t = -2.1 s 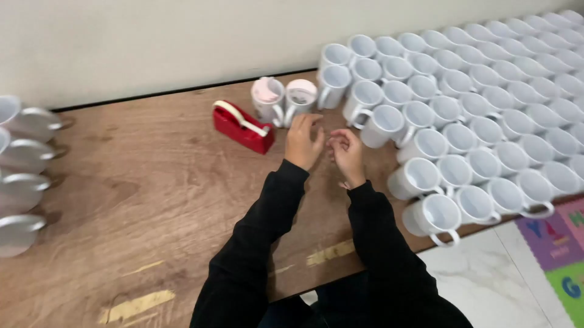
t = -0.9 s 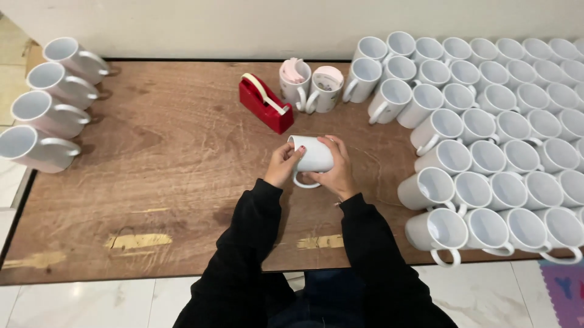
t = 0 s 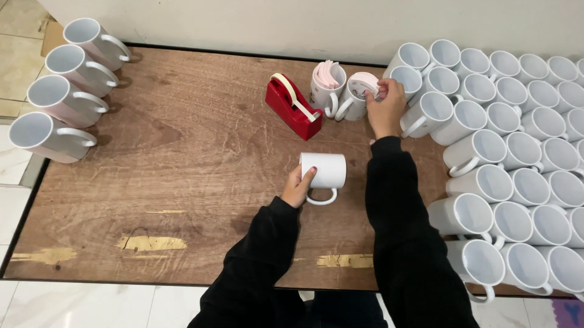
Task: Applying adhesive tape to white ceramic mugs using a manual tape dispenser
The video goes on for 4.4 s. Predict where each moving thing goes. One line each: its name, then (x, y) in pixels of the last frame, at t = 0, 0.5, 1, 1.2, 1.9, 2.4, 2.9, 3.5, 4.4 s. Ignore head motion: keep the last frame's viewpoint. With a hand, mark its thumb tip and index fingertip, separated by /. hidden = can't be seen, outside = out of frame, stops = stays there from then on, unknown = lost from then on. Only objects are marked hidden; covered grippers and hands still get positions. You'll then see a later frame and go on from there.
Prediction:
pale pink paper sheet: (365, 80) (368, 81) (327, 166) (320, 166) stops
left hand: (313, 168)/(318, 166) (315, 168)/(319, 167) (309, 160)/(317, 160) (315, 160)/(320, 161) (329, 177)/(320, 155) (331, 183)/(320, 156) stops
right hand: (368, 93)/(379, 86) (375, 85)/(378, 86) (315, 181)/(311, 178) (311, 189)/(312, 180) (333, 179)/(339, 153) (334, 184)/(341, 154) (334, 183)/(342, 154) (334, 184)/(341, 153) (311, 118)/(310, 114)

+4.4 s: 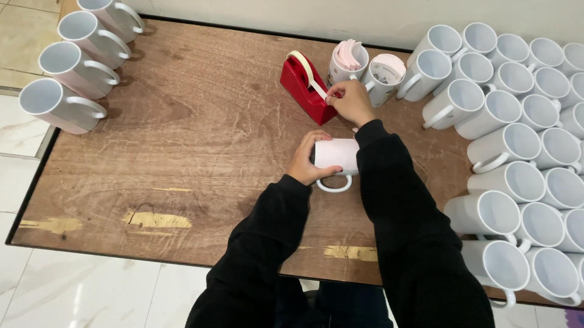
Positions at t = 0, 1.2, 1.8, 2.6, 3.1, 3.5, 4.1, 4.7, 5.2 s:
small piece of tape: hidden (337, 97) (359, 134) (338, 138) (334, 141) hidden hidden hidden hidden
small piece of tape: hidden hidden hidden hidden hidden hidden hidden (332, 109) (354, 118)
right hand: (326, 101)/(326, 97) (339, 103)/(340, 105) (360, 134)/(358, 130) (338, 141)/(340, 133) (341, 143)/(337, 141) (337, 159)/(335, 143) (325, 102)/(325, 98) (329, 109)/(330, 109) (356, 115)/(355, 110)

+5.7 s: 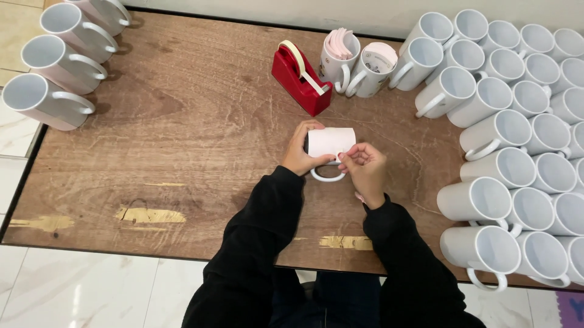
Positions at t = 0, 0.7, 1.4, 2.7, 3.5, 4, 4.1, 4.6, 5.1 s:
pale pink paper sheet: hidden hidden hidden hidden (348, 40) (356, 117) (347, 147) (331, 153) (329, 152)
left hand: (335, 159)/(322, 128) (335, 159)/(322, 129) (335, 158)/(323, 129) (326, 153)/(315, 120) (325, 148)/(314, 119) (306, 138)/(314, 118) (302, 138)/(312, 118) (316, 145)/(313, 117) (329, 166)/(322, 136)
right hand: (340, 154)/(347, 154) (338, 153)/(349, 140) (334, 162)/(341, 126) (345, 138)/(342, 142) (359, 52)/(350, 56) (358, 102)/(359, 89) (342, 142)/(329, 128) (334, 157)/(337, 136) (337, 168)/(341, 138)

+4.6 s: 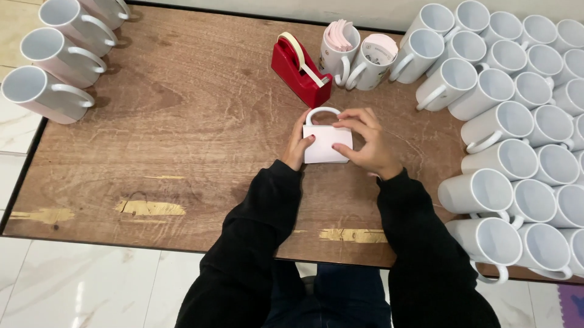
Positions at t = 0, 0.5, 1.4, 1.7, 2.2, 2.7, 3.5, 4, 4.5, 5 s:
small piece of tape: hidden hidden hidden hidden hidden (323, 92) (327, 126) (322, 127) hidden hidden
left hand: (313, 136)/(310, 108) (325, 157)/(319, 127) (324, 163)/(319, 126) (324, 163)/(319, 127) (325, 162)/(320, 126) (324, 163)/(319, 126) (323, 163)/(318, 126) (323, 163)/(317, 127) (322, 162)/(316, 127) (324, 157)/(298, 107)
right hand: (331, 147)/(333, 126) (333, 159)/(337, 128) (332, 160)/(338, 127) (352, 106)/(354, 91) (317, 82)/(316, 78) (324, 89)/(322, 89) (329, 128)/(330, 126) (326, 129)/(326, 127) (322, 150)/(322, 130) (337, 147)/(350, 123)

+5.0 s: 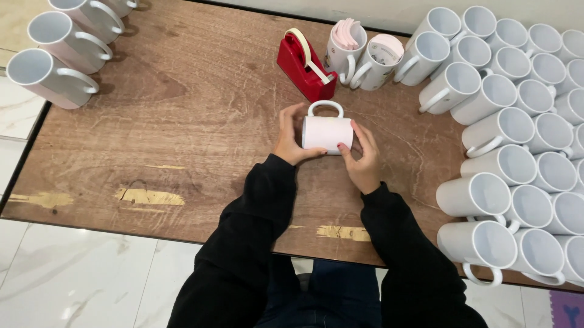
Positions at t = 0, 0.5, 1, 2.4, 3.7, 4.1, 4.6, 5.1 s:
white ceramic mug: (328, 134) (328, 132) (294, 111) (299, 112) (303, 115) (300, 116) (292, 131) (136, 172)
pale pink paper sheet: (328, 133) (328, 131) (295, 110) (298, 110) (301, 112) (298, 113) (288, 131) (125, 193)
small piece of tape: hidden hidden hidden (335, 106) (305, 128) (304, 129) hidden hidden
left hand: (327, 152)/(303, 102) (325, 147)/(317, 147) (295, 127)/(287, 126) (304, 127)/(296, 124) (307, 128)/(299, 125) (300, 126)/(293, 125) (289, 145)/(282, 143) (132, 196)/(125, 187)
right hand: (340, 143)/(354, 121) (340, 141)/(354, 116) (333, 83)/(335, 71) (335, 108)/(337, 102) (303, 124)/(321, 87) (301, 134)/(320, 87) (312, 140)/(325, 91) (144, 143)/(150, 151)

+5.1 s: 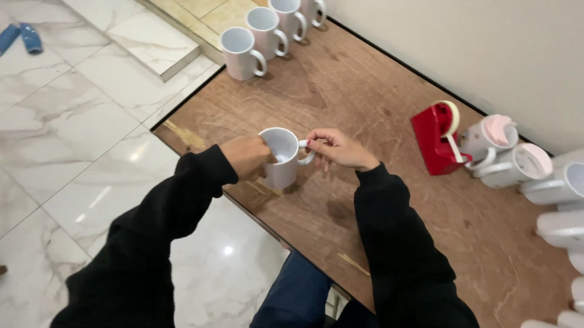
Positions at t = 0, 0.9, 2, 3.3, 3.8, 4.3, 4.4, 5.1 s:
white ceramic mug: (280, 158) (216, 70) (235, 82) stops
white ceramic mug: (561, 228) (561, 228) (561, 228) (527, 247) (443, 203) stops
pale pink paper sheet: (281, 174) (216, 85) (236, 95) stops
left hand: (266, 174)/(264, 164) (208, 73)/(210, 78) (424, 186)/(447, 171) (530, 242)/(542, 236) (445, 212)/(445, 194) (460, 211)/(438, 194) (462, 227)/(440, 191) (463, 207)/(430, 200)
right hand: (307, 141)/(304, 148) (236, 71)/(237, 78) (438, 176)/(435, 155) (522, 266)/outside (446, 232)/(488, 200) (440, 228)/(478, 195) stops

